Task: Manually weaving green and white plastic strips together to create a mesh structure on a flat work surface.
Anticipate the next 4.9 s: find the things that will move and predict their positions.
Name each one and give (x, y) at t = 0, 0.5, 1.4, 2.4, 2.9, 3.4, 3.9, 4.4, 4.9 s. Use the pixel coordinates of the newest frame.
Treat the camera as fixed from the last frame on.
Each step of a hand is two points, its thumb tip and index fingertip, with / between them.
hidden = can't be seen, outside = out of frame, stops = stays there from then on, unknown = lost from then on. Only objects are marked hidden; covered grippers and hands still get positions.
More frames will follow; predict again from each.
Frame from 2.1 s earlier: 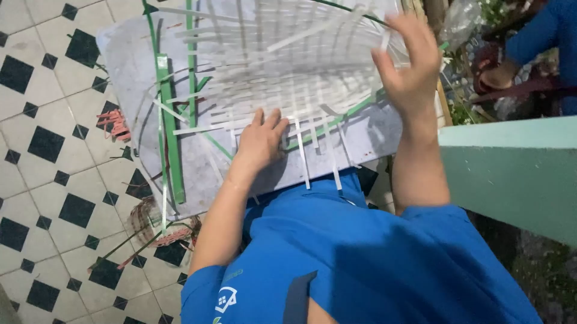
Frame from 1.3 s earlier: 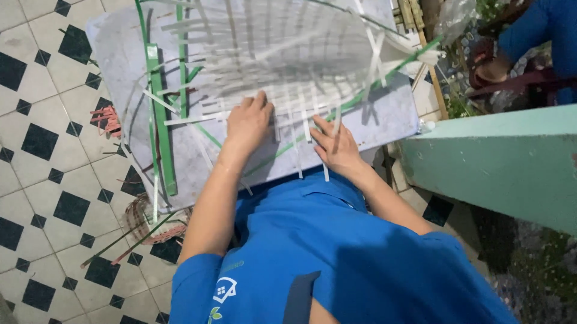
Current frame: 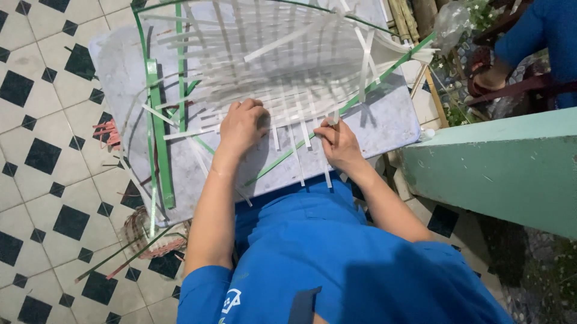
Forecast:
long green plastic strip: (344, 108) (333, 115) (342, 111) (336, 110) (329, 115) (338, 105) (341, 102) (340, 107) (341, 101)
left hand: (261, 133)/(264, 117) (265, 133)/(264, 118) (270, 130)/(270, 113) (269, 123)/(269, 119) (269, 145)/(269, 122) (260, 142)/(267, 125) (269, 145)/(270, 123) (286, 152)/(280, 122) (280, 157)/(281, 115)
right hand: (323, 134)/(315, 133) (324, 134)/(314, 133) (322, 132)/(315, 129) (319, 126)/(319, 124) (318, 128)/(319, 124) (313, 126)/(317, 119) (319, 127)/(313, 121) (317, 134)/(312, 128) (315, 124)/(314, 125)

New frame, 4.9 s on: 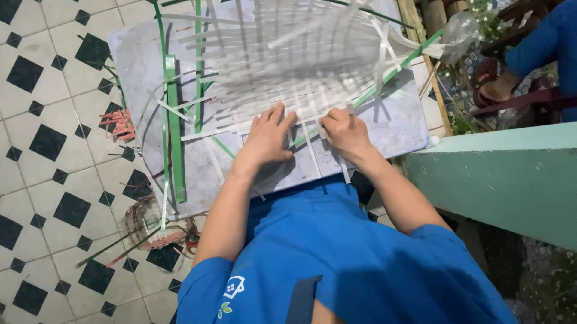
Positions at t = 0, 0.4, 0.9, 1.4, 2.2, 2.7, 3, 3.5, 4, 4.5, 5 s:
white woven plastic mesh: (299, 54) (300, 56) (301, 60) (299, 63) (300, 63) (301, 62) (301, 62) (300, 62) (300, 54) (302, 65) (303, 63)
left hand: (290, 156)/(294, 114) (291, 152)/(291, 116) (307, 136)/(291, 111) (294, 151)/(298, 116) (315, 150)/(303, 113) (310, 149)/(302, 113) (308, 148)/(303, 114) (302, 144)/(300, 115) (304, 143)/(296, 118) (284, 132)/(293, 121) (281, 156)/(290, 121)
right hand: (326, 125)/(325, 126) (323, 130)/(325, 129) (322, 142)/(327, 135) (325, 147)/(330, 138) (334, 144)/(330, 139) (334, 142)/(331, 139) (324, 139)/(324, 134) (315, 138)/(319, 127) (310, 138)/(316, 138) (304, 141)/(312, 138) (306, 141)/(299, 130)

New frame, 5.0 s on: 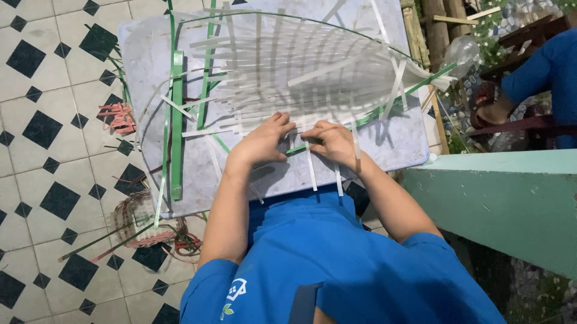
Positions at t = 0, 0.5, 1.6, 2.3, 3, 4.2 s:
left hand: (283, 160)/(295, 126) (271, 154)/(279, 123) (273, 134)/(279, 135) (279, 135)/(277, 137) (279, 130)/(287, 136) (277, 129)/(288, 134)

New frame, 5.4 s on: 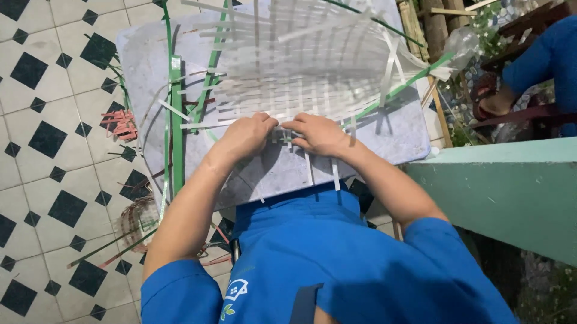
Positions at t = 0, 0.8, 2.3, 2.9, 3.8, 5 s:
left hand: (260, 135)/(272, 127) (242, 144)/(257, 121) (260, 147)/(257, 145) (240, 141)/(236, 135) (254, 149)/(245, 123) (258, 164)/(258, 135)
right hand: (293, 142)/(284, 127) (276, 137)/(268, 128) (275, 140)/(266, 127) (272, 146)/(265, 127) (275, 159)/(260, 128) (277, 153)/(263, 129)

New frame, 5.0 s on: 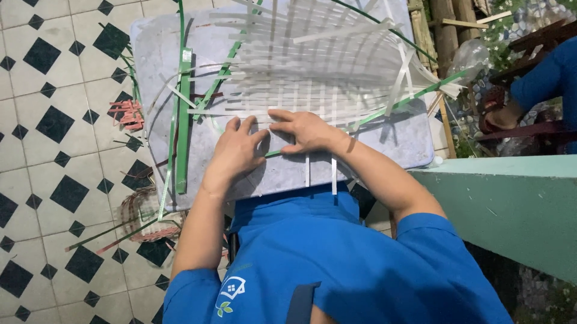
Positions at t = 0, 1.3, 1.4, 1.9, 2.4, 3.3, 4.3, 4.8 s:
left hand: (262, 160)/(264, 132) (266, 171)/(261, 132) (270, 176)/(263, 132) (266, 170)/(262, 136) (263, 158)/(262, 137) (264, 147)/(262, 137) (276, 171)/(266, 133) (266, 133)/(265, 123)
right hand: (282, 150)/(269, 126) (275, 137)/(276, 132) (276, 134)/(276, 130) (281, 123)/(271, 119) (293, 130)/(277, 124) (296, 139)/(282, 124) (297, 162)/(280, 135) (292, 142)/(285, 132)

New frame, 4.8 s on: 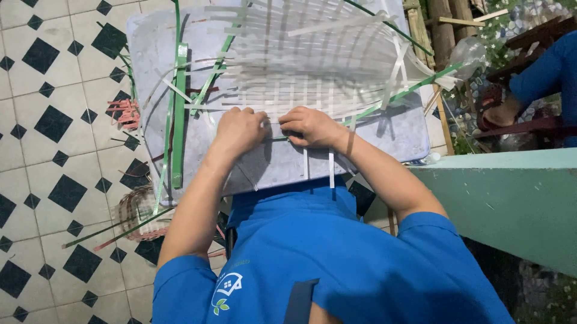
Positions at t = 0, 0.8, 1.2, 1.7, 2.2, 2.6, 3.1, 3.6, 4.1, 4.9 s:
white woven plastic mesh: (317, 54) (319, 55) (319, 56) (318, 55) (320, 57) (321, 55) (323, 56) (315, 52) (311, 57) (308, 65)
left hand: (263, 130)/(263, 120) (268, 136)/(275, 122) (279, 127)/(279, 123) (275, 128)/(282, 124) (275, 124)/(278, 128) (277, 124)/(275, 129) (276, 120)/(280, 116) (263, 143)/(267, 145) (261, 150)/(255, 147) (264, 151)/(255, 146)
right hand: (289, 138)/(282, 129) (288, 141)/(288, 138) (291, 141)/(289, 137) (290, 138)/(289, 135) (288, 139)/(289, 134) (287, 139)/(287, 134) (283, 137)/(284, 131) (283, 139)/(285, 132) (261, 128)/(265, 126) (270, 133)/(266, 130)

